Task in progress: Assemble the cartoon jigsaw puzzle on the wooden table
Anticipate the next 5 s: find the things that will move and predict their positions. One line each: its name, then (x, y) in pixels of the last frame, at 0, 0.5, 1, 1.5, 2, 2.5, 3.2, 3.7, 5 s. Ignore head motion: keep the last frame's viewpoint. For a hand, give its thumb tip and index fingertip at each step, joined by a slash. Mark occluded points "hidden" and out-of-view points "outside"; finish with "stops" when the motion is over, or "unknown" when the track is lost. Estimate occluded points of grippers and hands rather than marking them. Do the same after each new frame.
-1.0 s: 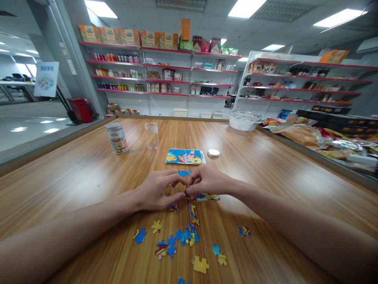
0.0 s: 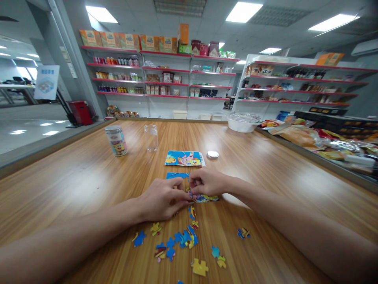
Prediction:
blue puzzle piece with green tip: (178, 237) (178, 237) (178, 237) (178, 237) (178, 237) (178, 237) (181, 234) (181, 178) (182, 214)
left hand: (186, 201)/(191, 202) (176, 177)/(180, 177) (168, 175)/(171, 173) (168, 176)/(170, 174) (168, 176)/(170, 174) (167, 173)/(170, 173) (169, 173)/(171, 174) (182, 184)/(181, 184) (177, 198)/(176, 207)
right hand: (194, 194)/(194, 191) (194, 192)/(195, 191) (193, 193)/(195, 191) (197, 170)/(198, 173) (197, 171)/(196, 174) (196, 173)/(195, 174) (184, 247)/(185, 234) (182, 178)/(185, 182) (187, 189)/(184, 193)

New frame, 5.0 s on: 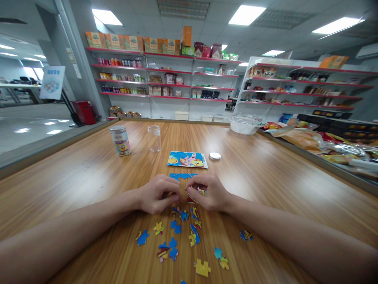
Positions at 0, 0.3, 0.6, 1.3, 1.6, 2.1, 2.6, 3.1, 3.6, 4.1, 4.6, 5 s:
blue puzzle piece with green tip: (184, 215) (183, 215) (181, 226) stops
multicolored puzzle piece: (176, 212) (177, 211) (178, 206) (180, 200) (181, 200) (179, 201) (181, 199) (181, 198) (181, 196) (183, 195) (182, 192) (180, 191)
left hand: (179, 199)/(178, 207) (174, 212)/(178, 212) (174, 204)/(178, 207) (178, 203)/(180, 200) (178, 201)/(179, 199) (177, 206)/(175, 199) (179, 202)/(179, 198) (178, 194)/(179, 195) (179, 197)/(183, 197) (181, 197)/(179, 194) (180, 192)/(181, 190) (180, 193)/(180, 190)
right hand: (189, 190)/(187, 193) (195, 221)/(190, 228) (196, 207)/(191, 215) (198, 192)/(208, 198) stops

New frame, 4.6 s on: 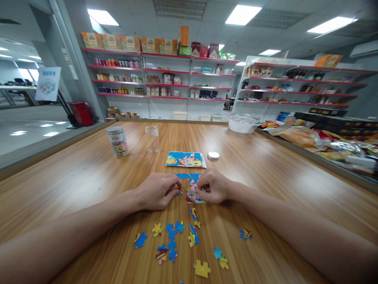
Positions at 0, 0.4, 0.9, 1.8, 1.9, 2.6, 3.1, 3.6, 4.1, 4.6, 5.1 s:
multicolored puzzle piece: (181, 192) (179, 191) (183, 192) (174, 214) hidden hidden hidden hidden hidden (170, 214) (170, 214)
brown-striped blue and yellow puzzle piece: (162, 252) (162, 252) (162, 252) (162, 252) (162, 252) (166, 254) (165, 255) (166, 269) (177, 257) (181, 192) (183, 194)
left hand: (178, 192)/(180, 190) (179, 193)/(179, 190) (181, 191)/(177, 189) (175, 212)/(173, 213) (176, 220)/(177, 222) (161, 255)/(162, 248) (157, 269)/(161, 252) outside/(162, 271) (171, 267)/(171, 261) (176, 199)/(180, 190) (183, 198)/(180, 195)

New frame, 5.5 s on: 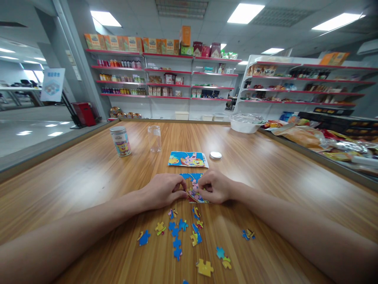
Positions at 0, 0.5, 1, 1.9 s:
left hand: (186, 195)/(185, 190) (187, 194)/(190, 196) (174, 181)/(174, 179) (172, 176)/(173, 175)
right hand: (199, 193)/(210, 195) (199, 193)/(210, 195) (200, 193)/(211, 196) (204, 177)/(196, 172)

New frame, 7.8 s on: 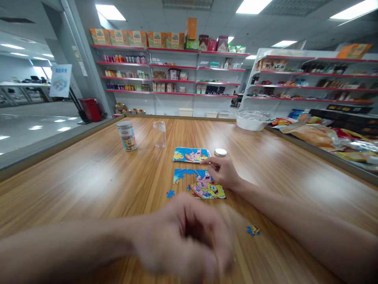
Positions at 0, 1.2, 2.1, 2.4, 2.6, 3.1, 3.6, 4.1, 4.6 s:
left hand: outside (182, 203)/(178, 199) (185, 200)/(181, 199) (183, 196)/(184, 199) (183, 200)/(181, 199) (181, 201)/(180, 198) (180, 193)/(186, 200) (179, 198)/(183, 203) (175, 163)/(178, 163)
right hand: (209, 168)/(202, 165) (207, 170)/(200, 169) (208, 172)/(199, 168) (208, 173)/(199, 169) (208, 172)/(199, 169) (208, 173)/(199, 169) (208, 172)/(200, 169) (207, 172)/(200, 170) (201, 189)/(195, 187)

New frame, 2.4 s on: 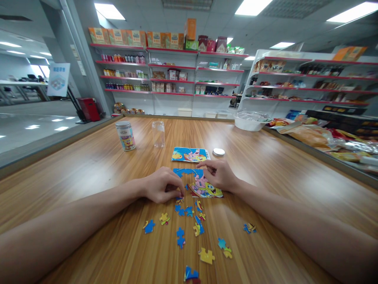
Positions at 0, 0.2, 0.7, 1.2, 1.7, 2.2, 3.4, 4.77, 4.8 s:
blue and red puzzle piece: (191, 275) (191, 275) (191, 275) (191, 275) (191, 275) (191, 275) hidden (185, 178) (186, 180)
left hand: (181, 195)/(183, 198) (182, 198)/(180, 198) (180, 199)/(179, 197) (179, 192)/(184, 199) (177, 197)/(181, 202) (174, 163)/(177, 163) (174, 165)/(178, 164) (185, 178)/(181, 181) (185, 180)/(181, 183)
right hand: (206, 172)/(197, 168) (206, 172)/(197, 168) (206, 173)/(198, 169) (206, 172)/(198, 169) (206, 171)/(198, 169) (198, 188)/(193, 186) (204, 265)/(202, 263) (196, 172)/(194, 172) (197, 171)/(195, 172)

